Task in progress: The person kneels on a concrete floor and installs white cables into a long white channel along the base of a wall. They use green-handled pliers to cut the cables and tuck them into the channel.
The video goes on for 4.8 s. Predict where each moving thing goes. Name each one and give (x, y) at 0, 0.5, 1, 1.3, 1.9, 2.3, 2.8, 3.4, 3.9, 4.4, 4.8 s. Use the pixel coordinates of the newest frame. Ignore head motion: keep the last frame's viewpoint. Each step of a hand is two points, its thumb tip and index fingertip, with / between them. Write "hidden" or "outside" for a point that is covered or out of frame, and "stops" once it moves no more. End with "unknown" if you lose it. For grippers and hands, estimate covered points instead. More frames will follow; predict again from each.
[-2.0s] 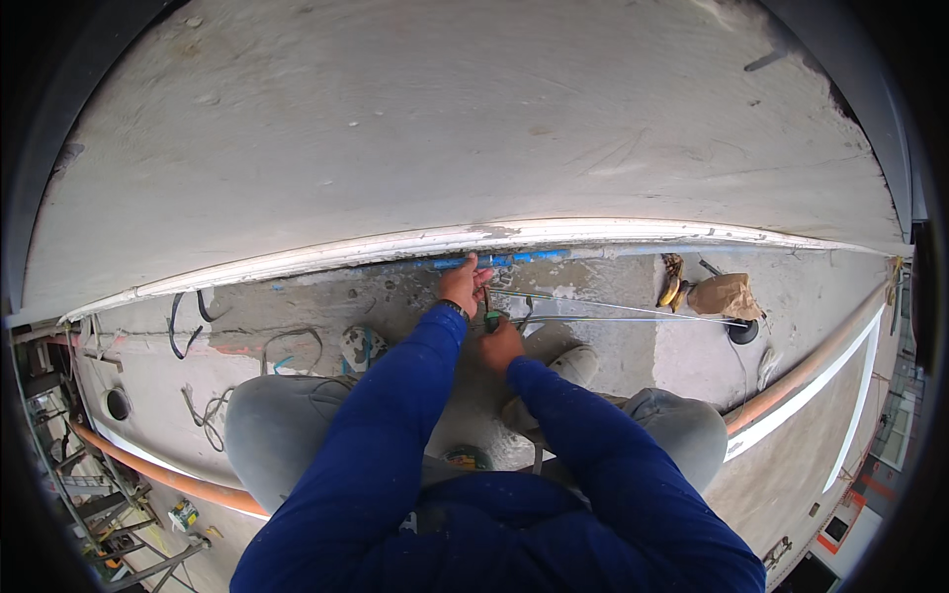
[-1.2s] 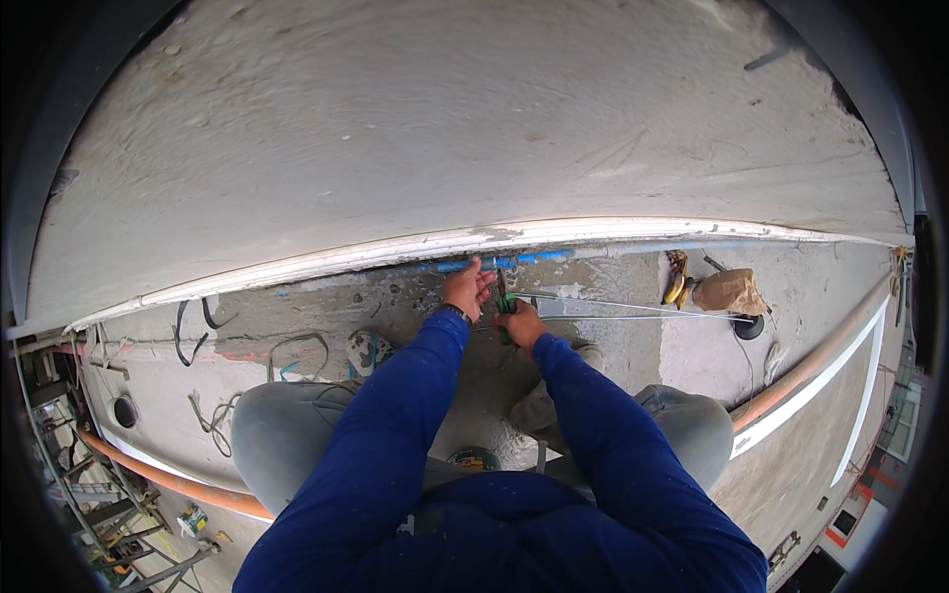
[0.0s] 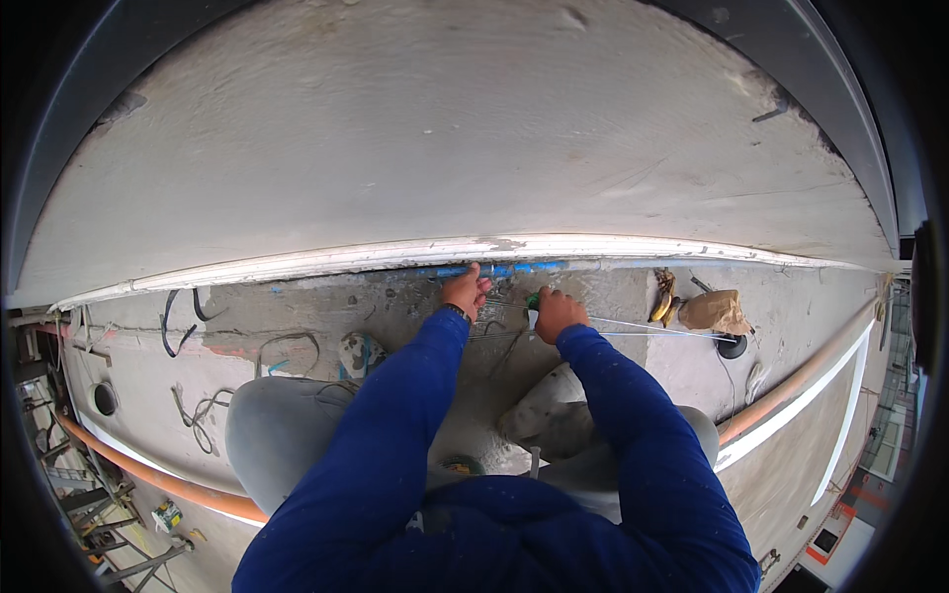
green-handled pliers: (532, 301) (538, 299) (552, 296) (603, 307) (616, 320) (613, 318) (604, 310) (605, 305) (610, 313) stops
left hand: (476, 263)/(478, 273) (476, 263)/(480, 274) (480, 280)/(477, 280) (474, 294)/(466, 272) (486, 308)/(478, 270) (485, 308)/(479, 268) (466, 292)/(468, 259) (389, 297)/(403, 268) (414, 280)/(428, 247) (421, 274)/(433, 241) (425, 282)/(437, 250)
right hand: (547, 312)/(548, 300) (553, 309)/(552, 295) (561, 315)/(561, 302) (610, 329)/(608, 308) (624, 344)/(625, 327) (621, 342)/(621, 326) (617, 333)/(612, 315) (619, 328)/(613, 311) (621, 336)/(617, 319) stops

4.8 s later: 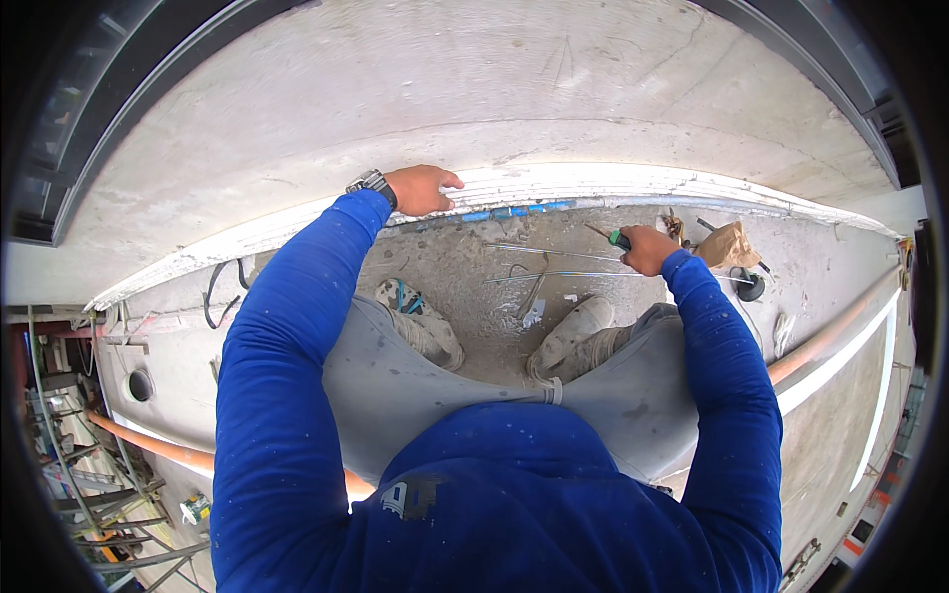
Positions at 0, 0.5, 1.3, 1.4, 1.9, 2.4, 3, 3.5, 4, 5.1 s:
green-handled pliers: (615, 237) (614, 239) (620, 251) (618, 250) (607, 252) (536, 245) (525, 242) stops
left hand: (450, 206)/(458, 186) (456, 216)/(462, 199) (504, 223)/(507, 228) (500, 224)/(504, 228) (508, 235)/(509, 233) (487, 229)/(485, 230) (477, 220)/(480, 228) (478, 221)/(481, 227) (478, 221)/(480, 228) (519, 226)/(521, 236)
right hand: (625, 258)/(624, 245) (625, 261)/(624, 247) (627, 271)/(631, 259) (625, 269)/(628, 258) (612, 270)/(615, 258) (538, 263)/(546, 256) (528, 256)/(533, 246) (527, 258)/(533, 250) (528, 257)/(533, 243) (531, 262)/(535, 240)

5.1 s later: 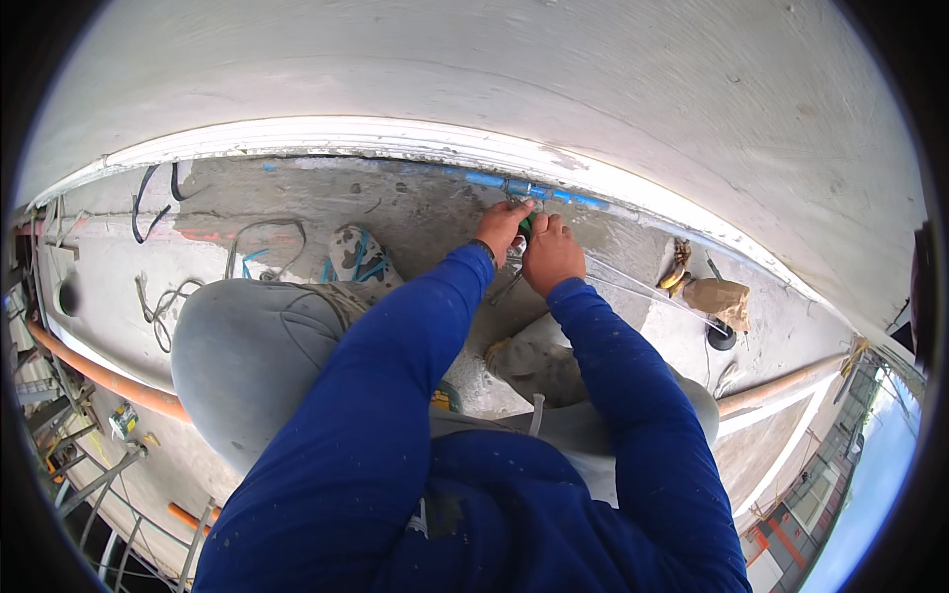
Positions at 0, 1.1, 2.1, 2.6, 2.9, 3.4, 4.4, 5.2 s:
right hand: (529, 249)/(543, 225) (522, 257)/(531, 243) (518, 261)/(539, 241) (509, 263)/(525, 238) (515, 264)/(529, 239) (516, 256)/(517, 241) (518, 258)/(535, 225) (520, 257)/(521, 232)

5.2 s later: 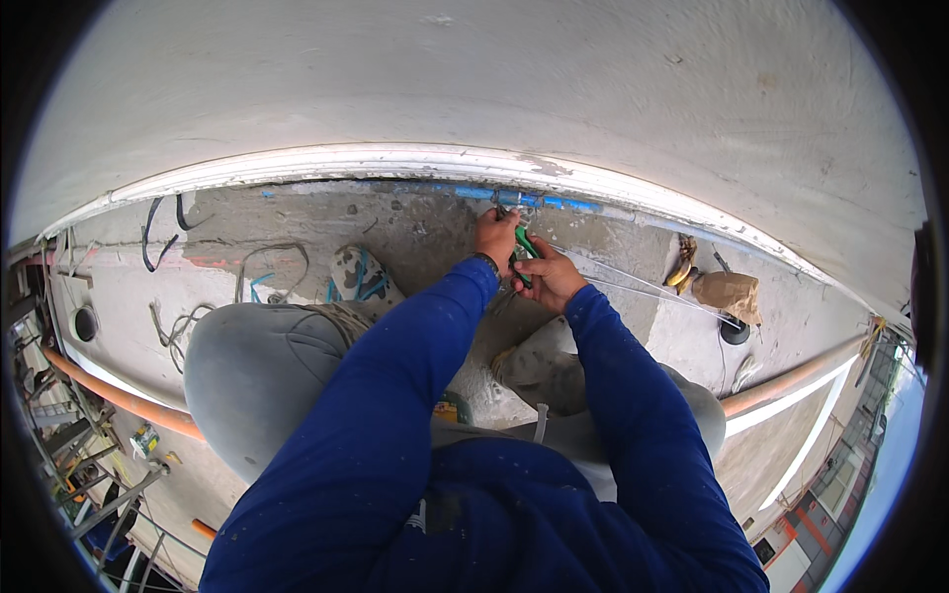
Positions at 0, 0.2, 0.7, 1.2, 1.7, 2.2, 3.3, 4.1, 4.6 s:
green-handled pliers: (520, 245) (515, 240) (514, 243) (523, 238) (512, 235) (524, 237) (507, 248) (493, 240) (511, 244)
left hand: (513, 208)/(514, 221) (514, 210)/(513, 219) (514, 212)/(514, 217) (514, 211)/(513, 221) (495, 207)/(499, 223) (498, 215)/(494, 224) (498, 204)/(498, 217) (488, 191)/(485, 212) (496, 212)/(499, 220)
right hand: (517, 266)/(518, 241) (507, 270)/(513, 243) (508, 269)/(512, 251) (511, 271)/(531, 236) (512, 274)/(511, 245) (525, 274)/(522, 245) (506, 274)/(504, 257) (484, 268)/(475, 258) (510, 271)/(507, 267)

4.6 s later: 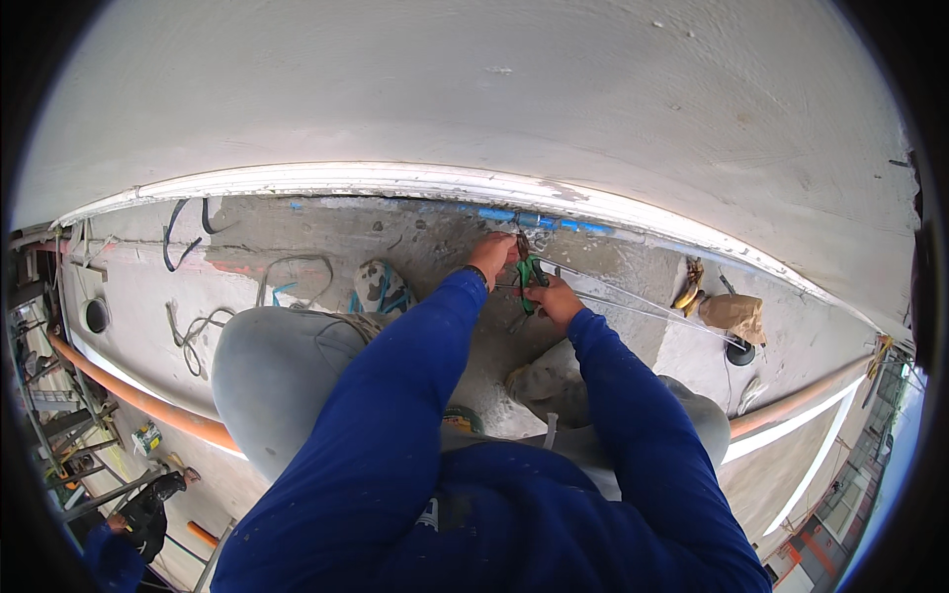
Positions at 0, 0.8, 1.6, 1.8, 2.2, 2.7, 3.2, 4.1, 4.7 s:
left hand: (514, 234)/(517, 243) (518, 229)/(521, 229) (516, 232)/(522, 231) (516, 233)/(521, 230) (515, 239)/(510, 249) (501, 231)/(495, 238) stops
right hand: (526, 291)/(523, 287) (550, 282)/(555, 279) (537, 283)/(530, 278) (537, 285)/(531, 280) (534, 288)/(535, 291) (521, 286)/(523, 283) (523, 281)/(528, 277) (527, 285)/(525, 278) (516, 282)/(512, 276)

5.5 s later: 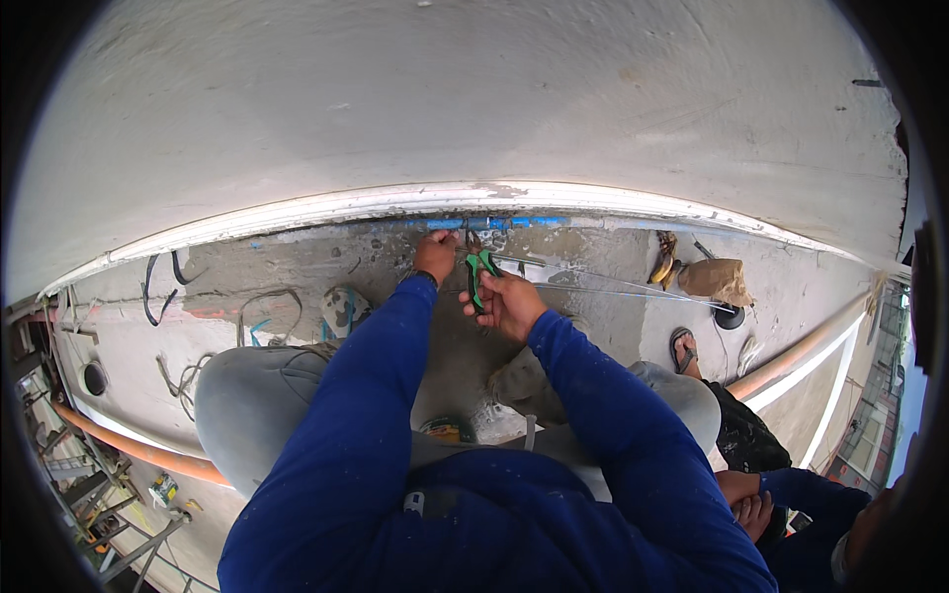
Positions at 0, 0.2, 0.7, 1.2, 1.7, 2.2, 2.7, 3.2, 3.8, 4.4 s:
green-handled pliers: (477, 259) (483, 264) (486, 261) (509, 271) (514, 264) (480, 309) hidden hidden (489, 318) (507, 294)
left hand: (456, 234)/(456, 239) (454, 229)/(456, 237) (457, 250)/(460, 255) (389, 262)/(384, 273) (149, 364)/(146, 361) (211, 340)/(208, 295) (654, 540)/(691, 509) (648, 547)/(680, 514) (391, 305)/(394, 266) (408, 300)/(422, 260)
right hand: (483, 275)/(476, 279) (484, 278)/(479, 279) (485, 277)/(483, 278) (519, 295)/(521, 280) (533, 286)/(531, 272) (506, 334)/(505, 316) (510, 350)/(498, 330) (516, 347)/(507, 325) (508, 342)/(506, 324) (511, 313)/(514, 311)

